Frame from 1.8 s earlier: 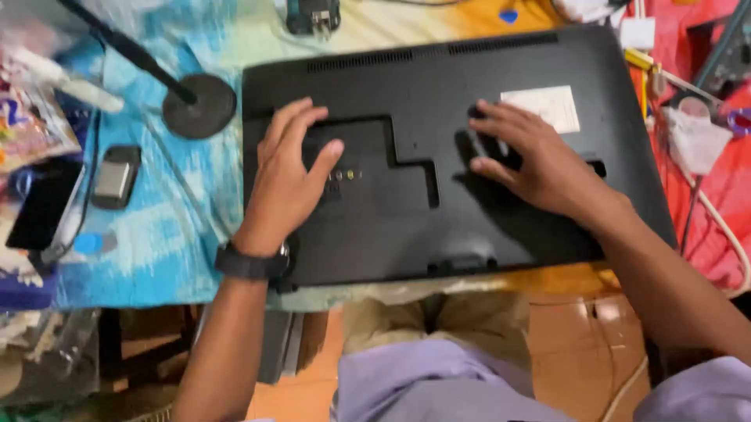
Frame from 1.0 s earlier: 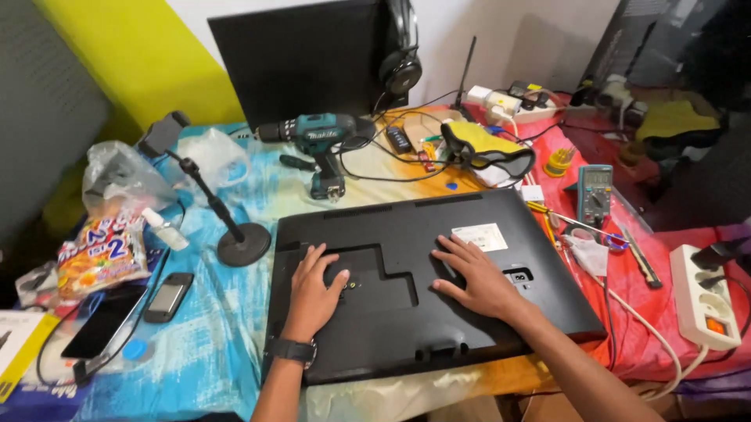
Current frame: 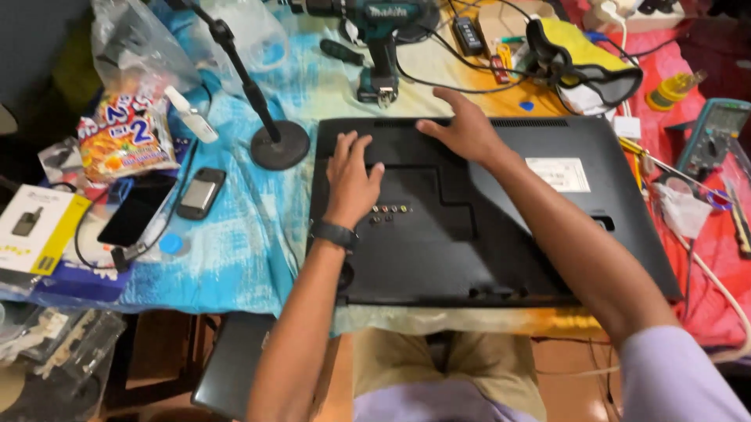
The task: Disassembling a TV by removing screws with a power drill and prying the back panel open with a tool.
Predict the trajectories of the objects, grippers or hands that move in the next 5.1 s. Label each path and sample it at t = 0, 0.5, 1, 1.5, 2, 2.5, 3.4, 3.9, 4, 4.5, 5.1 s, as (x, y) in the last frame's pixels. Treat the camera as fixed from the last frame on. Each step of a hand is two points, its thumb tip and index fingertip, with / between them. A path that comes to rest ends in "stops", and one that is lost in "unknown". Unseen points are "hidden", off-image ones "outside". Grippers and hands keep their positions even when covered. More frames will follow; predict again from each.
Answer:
teal Makita cordless drill: (380, 33) (370, 19) (532, 7) (591, 76) (491, 90) (489, 80) (489, 80) (465, 79) (463, 79) (466, 76) (475, 75)
black flat-screen TV: (483, 211) (483, 211) (479, 179) stops
left hand: (380, 168)/(370, 139) (364, 171)/(370, 142) (365, 139)/(373, 116) (387, 136)/(396, 113) (420, 155)/(420, 165) (418, 151)/(423, 154) (365, 136)/(372, 119) (354, 139)/(364, 127) (354, 140)/(365, 129) (356, 142)/(366, 128) (400, 169)/(401, 161)
right hand: (419, 127)/(434, 88) (356, 44)/(374, 49) outside (557, 113)/(559, 104) (452, 112)/(466, 123) (443, 111)/(464, 111) (452, 116)/(456, 103) (412, 106)/(463, 126) (413, 103)/(461, 123) (412, 107)/(462, 120) (417, 105)/(448, 118)

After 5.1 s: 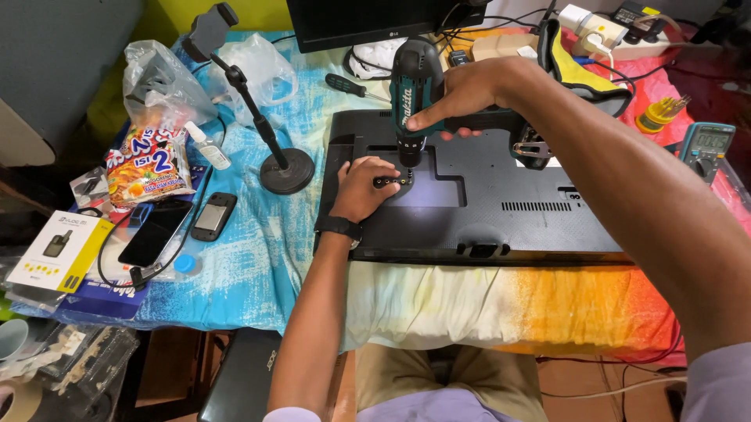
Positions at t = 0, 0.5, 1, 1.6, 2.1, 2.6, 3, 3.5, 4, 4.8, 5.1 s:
teal Makita cordless drill: (441, 103) (461, 91) (418, 113) (415, 150) (360, 173) (329, 168) (365, 134) (361, 158) (315, 184) (308, 209) (301, 209)
small black screw: hidden (410, 165) hidden hidden hidden (293, 209) stops
left hand: (398, 187)/(399, 179) (410, 172)/(406, 174) (292, 208)/(291, 199) (314, 236)/(321, 217) (317, 266)/(322, 237) (310, 263)/(304, 238) (294, 258)/(294, 241) (310, 263)/(307, 232) (314, 260)/(310, 249) stops
right hand: (405, 128)/(434, 139) (430, 111)/(437, 121) (382, 108)/(386, 119) (384, 152)/(405, 177) (334, 191)/(360, 208) (313, 191)/(341, 209) (357, 160)/(372, 170) (353, 188)/(379, 197) (294, 216)/(339, 223) (270, 241)/(320, 240) (264, 242)/(307, 236)

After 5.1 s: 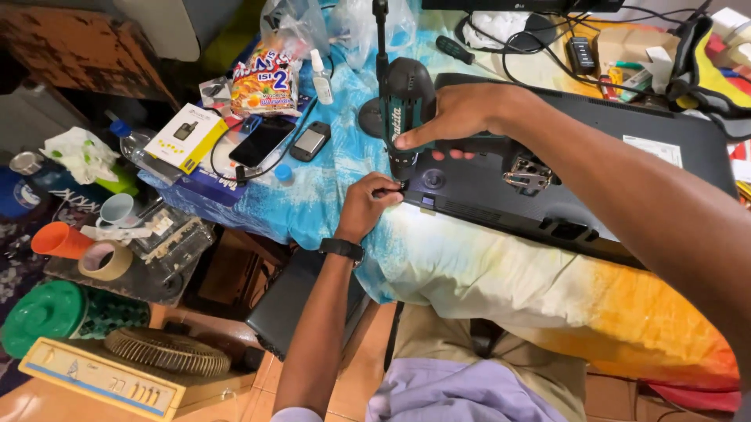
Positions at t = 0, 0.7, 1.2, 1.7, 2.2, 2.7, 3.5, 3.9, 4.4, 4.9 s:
teal Makita cordless drill: (432, 127) (433, 123) (435, 117) (464, 99) (632, 113) (717, 164) (654, 161) (655, 167) stops
left hand: (401, 194)/(400, 189) (402, 198)/(401, 191) (400, 196)/(402, 186) (398, 174)/(401, 171) (432, 155)/(434, 135) (581, 215)/(577, 225) (549, 221)/(551, 224) stops
right hand: (393, 147)/(425, 157) (396, 143)/(431, 156) (398, 139)/(444, 154) (426, 109)/(456, 86) (592, 120)/(588, 132) (670, 172)/(684, 190) (621, 190)/(650, 194) (618, 195)/(642, 204) stops

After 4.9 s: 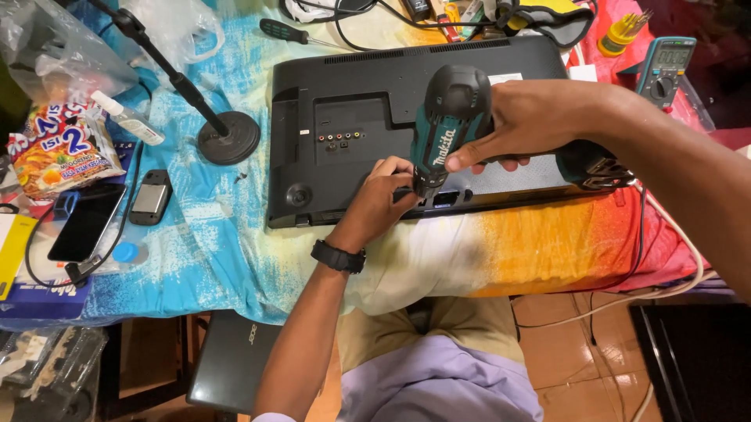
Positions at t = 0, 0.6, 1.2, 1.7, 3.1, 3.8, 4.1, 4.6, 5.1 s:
teal Makita cordless drill: (472, 129) (487, 137) (495, 137) (548, 51) (479, 115) (471, 133) stops
left hand: (418, 195)/(425, 197) (416, 193)/(421, 196) (422, 190)/(423, 195) (429, 137)/(436, 136) (418, 184)/(424, 181) (416, 190)/(420, 184) (421, 198)/(421, 192) (416, 198)/(426, 177) (417, 200)/(422, 185)
right hand: (447, 170)/(479, 166) (434, 154)/(447, 166) (446, 158)/(456, 162) (520, 64)/(521, 96) (446, 149)/(474, 154) (433, 163)/(446, 156) stops

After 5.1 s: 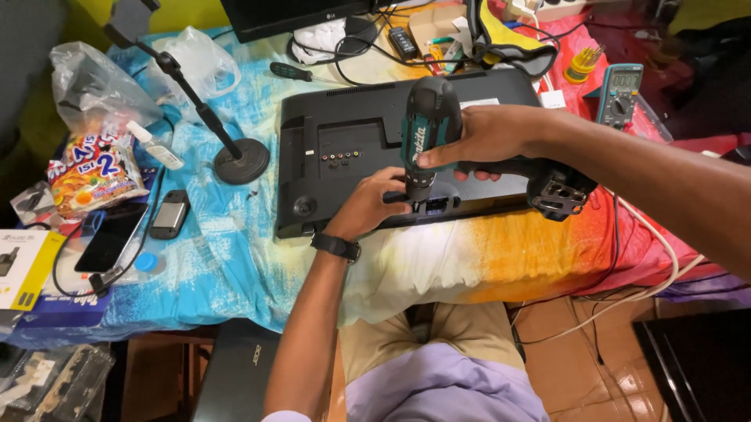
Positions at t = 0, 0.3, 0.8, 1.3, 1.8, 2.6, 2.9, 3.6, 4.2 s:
teal Makita cordless drill: (455, 141) (456, 140) (486, 105) (418, 123) (368, 152) (552, 121) (545, 126) (515, 139) (509, 138)
small black screw: hidden hidden (410, 187) (322, 192) (251, 196) hidden hidden hidden hidden
left hand: (411, 207)/(415, 194) (411, 211)/(413, 199) (419, 206)/(418, 193) (305, 172)/(308, 161) (261, 205)/(253, 201) (460, 183)/(465, 169) (466, 193)/(471, 173) (460, 197)/(465, 181) (461, 200)/(463, 182)
right hand: (422, 164)/(432, 160) (420, 166)/(430, 159) (442, 122)/(450, 124) (383, 131)/(383, 142) (338, 159)/(347, 171) (519, 136)/(530, 160) (512, 143)/(519, 147) (485, 159)/(501, 158) (476, 159)/(492, 162)

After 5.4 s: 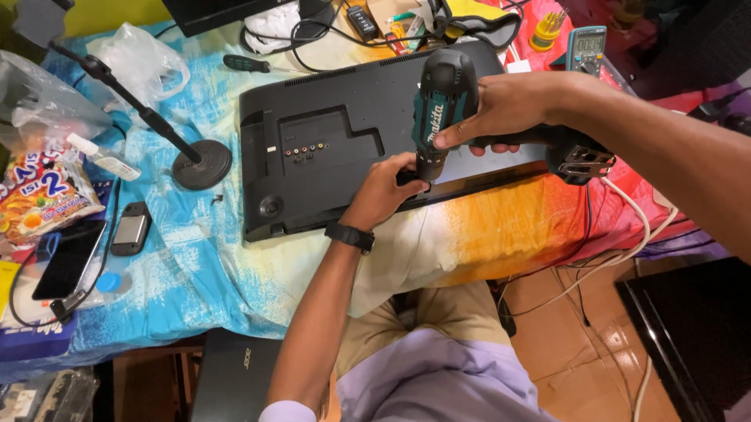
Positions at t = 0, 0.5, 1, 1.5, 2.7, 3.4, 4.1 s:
teal Makita cordless drill: (469, 115) (467, 113) (476, 100) (425, 63) (666, 89) (689, 93) (664, 94)
small black screw: hidden hidden (424, 185) (356, 159) hidden hidden hidden
left hand: (428, 183)/(430, 167) (427, 183)/(428, 168) (418, 175)/(428, 163) (360, 164)/(375, 169) (542, 153)/(546, 150) (572, 147)/(589, 135) (560, 151)/(580, 138)
right hand: (433, 144)/(452, 155) (433, 144)/(456, 153) (441, 133)/(457, 142) (391, 84)/(397, 96) (625, 101)/(613, 97) (646, 101)/(641, 107) (617, 108)/(629, 127)

